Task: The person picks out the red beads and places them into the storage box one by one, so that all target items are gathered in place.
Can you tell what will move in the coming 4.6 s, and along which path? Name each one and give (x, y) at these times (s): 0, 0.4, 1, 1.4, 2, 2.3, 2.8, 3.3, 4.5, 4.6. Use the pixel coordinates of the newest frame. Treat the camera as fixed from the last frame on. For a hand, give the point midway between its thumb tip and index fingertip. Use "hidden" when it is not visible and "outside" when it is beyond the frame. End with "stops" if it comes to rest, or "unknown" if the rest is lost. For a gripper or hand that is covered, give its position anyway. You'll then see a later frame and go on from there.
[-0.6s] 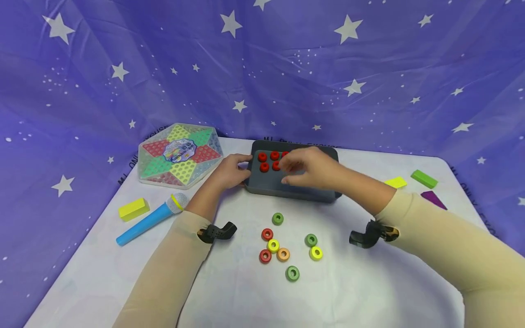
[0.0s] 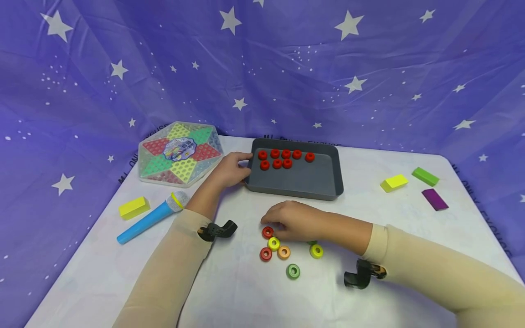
red ring bead: (267, 232) (268, 231) (293, 190) (302, 165) (302, 157) (298, 162) (298, 164) hidden (298, 164) (298, 164)
red ring bead: (266, 254) (266, 254) (266, 254) (266, 254) (266, 254) (266, 254) (266, 254) (266, 254) (268, 247) (271, 244)
right hand: (268, 232) (268, 236) (295, 194) (306, 166) (305, 158) (302, 163) (302, 162) (291, 182) (268, 256) (271, 252)

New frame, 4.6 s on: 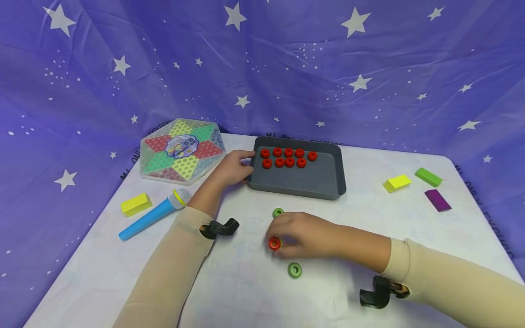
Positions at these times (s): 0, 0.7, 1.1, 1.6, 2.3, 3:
red ring bead: (274, 243) (308, 190) (317, 170) (316, 159) (313, 164) (316, 165)
left hand: (254, 161) (254, 161) (254, 161) (254, 161) (254, 161) (275, 163)
right hand: (274, 251) (308, 196) (317, 175) (317, 163) (315, 167) (328, 171)

